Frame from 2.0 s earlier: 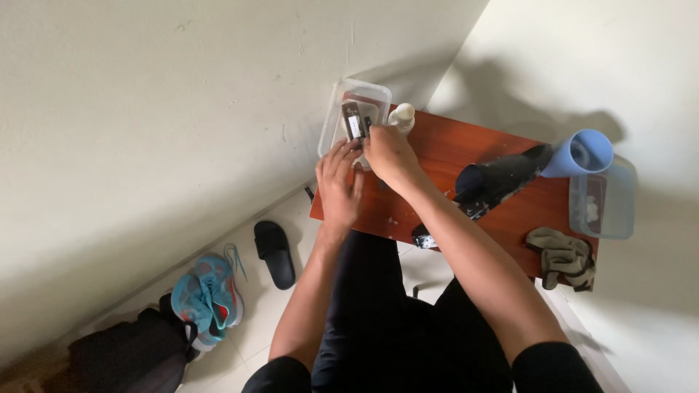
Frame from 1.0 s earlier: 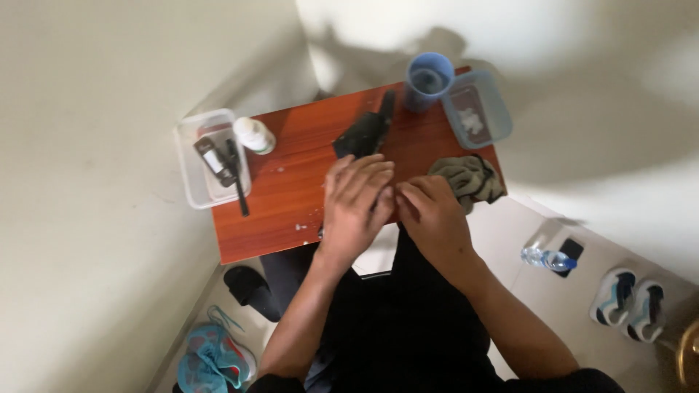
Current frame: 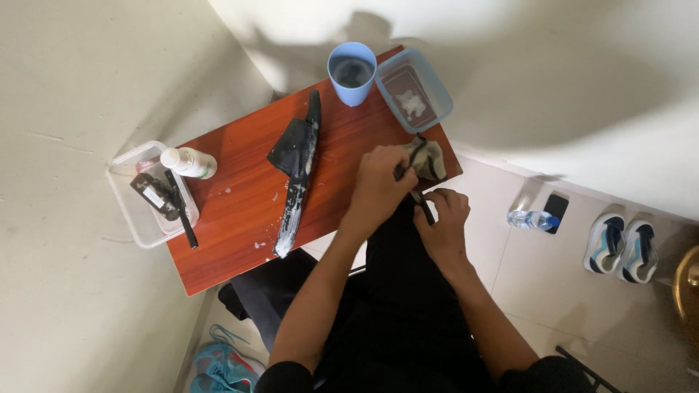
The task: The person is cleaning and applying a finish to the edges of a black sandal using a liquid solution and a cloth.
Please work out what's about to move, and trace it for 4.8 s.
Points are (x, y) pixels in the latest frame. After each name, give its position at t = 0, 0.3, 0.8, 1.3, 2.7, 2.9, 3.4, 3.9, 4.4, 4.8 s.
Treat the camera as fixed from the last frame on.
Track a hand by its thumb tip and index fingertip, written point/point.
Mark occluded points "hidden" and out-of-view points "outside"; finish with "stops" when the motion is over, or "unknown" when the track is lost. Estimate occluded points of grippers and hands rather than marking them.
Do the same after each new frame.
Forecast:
black slide sandal: (299, 166) (299, 166) (299, 166) (299, 166) (299, 166) (299, 166) (299, 166) (314, 170) (316, 166) (317, 164)
olive green cloth: (422, 162) (414, 149) (405, 167) (408, 166) (392, 179) (392, 179) (360, 186) (334, 199) (340, 180) (333, 199)
left hand: (412, 172)/(404, 171) (397, 164)/(389, 166) (393, 168)/(389, 162) (371, 167)/(375, 165) (360, 209)/(362, 206) (376, 219)/(371, 194) (303, 273)/(270, 228) (304, 250)/(295, 235) (314, 246)/(307, 229) (313, 245)/(310, 229)
right hand: (419, 203)/(424, 200) (435, 175)/(436, 174) (407, 172)/(406, 163) (430, 164)/(443, 158) (419, 186)/(433, 184) (430, 171)/(433, 161) (376, 171)/(375, 161) (334, 182)/(336, 171) (330, 198)/(325, 191) (324, 230)/(321, 220)

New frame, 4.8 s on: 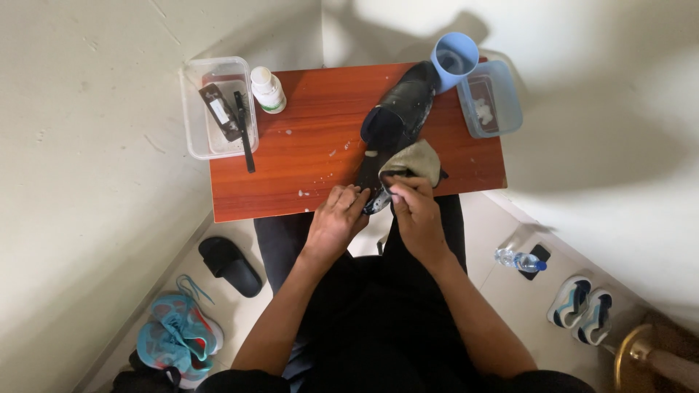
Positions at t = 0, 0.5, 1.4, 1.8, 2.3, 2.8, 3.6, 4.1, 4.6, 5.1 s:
black slide sandal: (393, 133) (391, 132) (374, 130) stops
olive green cloth: (414, 165) (398, 185) (414, 171) (415, 169) (432, 172) (454, 164) (470, 172) stops
thin black long-handled brush: (245, 132) (245, 132) (245, 132) (245, 132) (245, 132) (245, 132) (245, 132) (238, 120) (284, 109) (454, 119)
left hand: (363, 208)/(368, 190) (368, 211)/(367, 191) (337, 203)/(333, 179) (381, 218)/(378, 196) (443, 183)/(441, 161) (450, 182)/(444, 164) (236, 174)/(230, 175) (252, 172)/(255, 168) (315, 169)/(308, 168) (458, 171)/(454, 156)
right hand: (393, 193)/(389, 183) (378, 226)/(371, 220) (418, 154)/(420, 138) (418, 192)/(432, 148) (446, 201)/(438, 180) (475, 184)/(473, 167) (260, 168)/(268, 165) (249, 156)/(266, 149) (286, 130)/(278, 119) (465, 138)/(462, 123)

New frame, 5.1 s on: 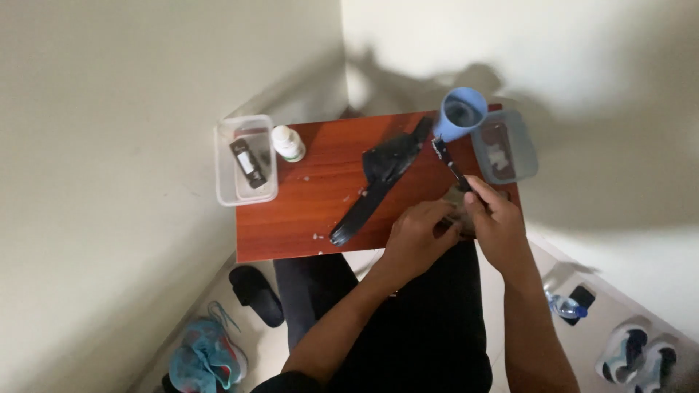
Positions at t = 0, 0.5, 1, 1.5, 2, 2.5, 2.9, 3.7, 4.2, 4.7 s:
black slide sandal: (383, 175) (383, 175) (383, 175) (383, 175) (384, 176) (395, 193) (394, 191) (395, 194) (396, 191) (398, 188)
thin black long-handled brush: (457, 172) (522, 162) (502, 152) (528, 158) (510, 175) (419, 210) (418, 210) (424, 205) (422, 204) (446, 192)
left hand: (462, 223)/(458, 209) (495, 188)/(498, 175) (490, 188)/(497, 174) (485, 200)/(492, 178) (374, 228)/(356, 197) (370, 255)/(363, 230) stops
right hand: (468, 191)/(467, 175) (530, 176)/(528, 172) (514, 162)/(512, 166) (531, 173)/(524, 171) (510, 181)/(503, 174) (392, 212)/(417, 219) (389, 211)/(417, 215) (386, 217)/(413, 222) (391, 211)/(417, 219) (410, 194)/(439, 206)

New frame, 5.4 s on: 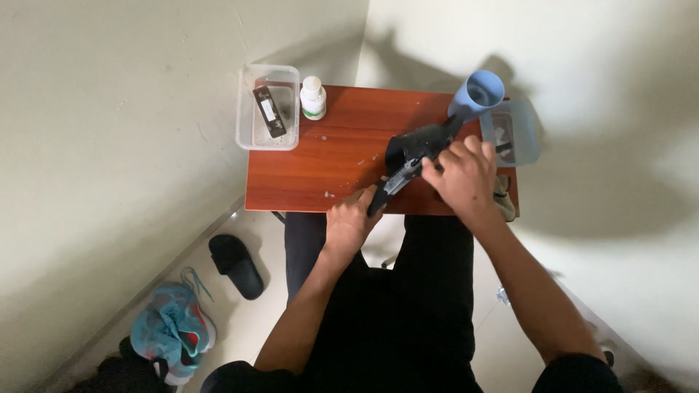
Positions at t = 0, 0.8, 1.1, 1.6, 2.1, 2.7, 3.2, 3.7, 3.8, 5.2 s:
thin black long-handled brush: (459, 157) (470, 156) (473, 151) (459, 163) (446, 169) (466, 165) (447, 173) (451, 173) (466, 166) (467, 160)
right hand: (422, 159)/(446, 169) (425, 145)/(454, 164) (430, 141)/(457, 162) (419, 157)/(442, 175) (405, 165)/(426, 180) (431, 158)/(448, 174) (408, 173)/(428, 187) (412, 173)/(432, 187) (428, 160)/(448, 178) (428, 155)/(448, 173)

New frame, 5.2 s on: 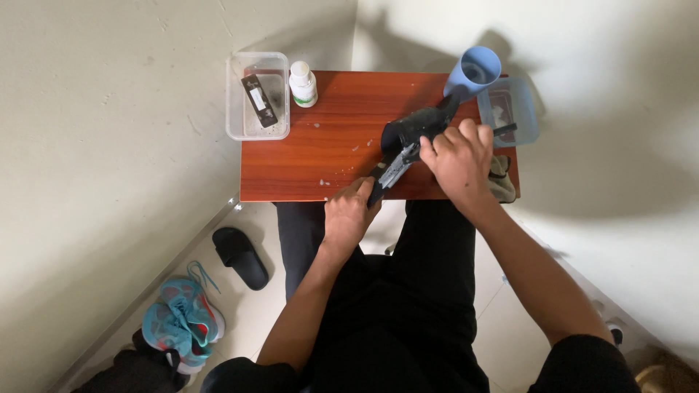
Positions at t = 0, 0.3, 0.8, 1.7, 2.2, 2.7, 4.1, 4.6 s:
thin black long-handled brush: (461, 141) (475, 133) (469, 130) (466, 137) (431, 159) (444, 156) (467, 151) (478, 138)
right hand: (421, 137)/(442, 155) (433, 124)/(453, 143) (429, 122)/(447, 142) (427, 134)/(443, 152) (393, 153)/(411, 170) (407, 159)/(425, 173) (429, 144)/(446, 167) (432, 132)/(452, 153)

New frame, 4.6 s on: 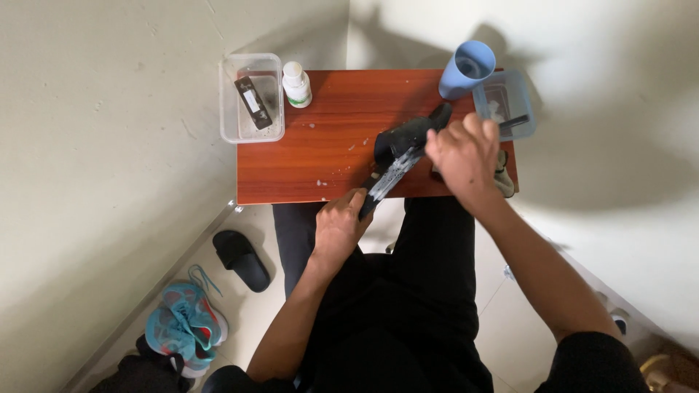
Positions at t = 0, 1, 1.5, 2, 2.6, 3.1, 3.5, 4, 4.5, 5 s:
thin black long-handled brush: (474, 133) (453, 141) (462, 136) (467, 136) (457, 140) (474, 135) (476, 139) (474, 145) (468, 150) (468, 149)
right hand: (427, 129)/(448, 149) (414, 139)/(432, 159) (421, 129)/(438, 148) (427, 128)/(445, 149) (419, 138)/(435, 156) (437, 127)/(452, 150) (437, 129)/(453, 154) (442, 134)/(454, 158) (436, 142)/(448, 162) (433, 141)/(446, 161)

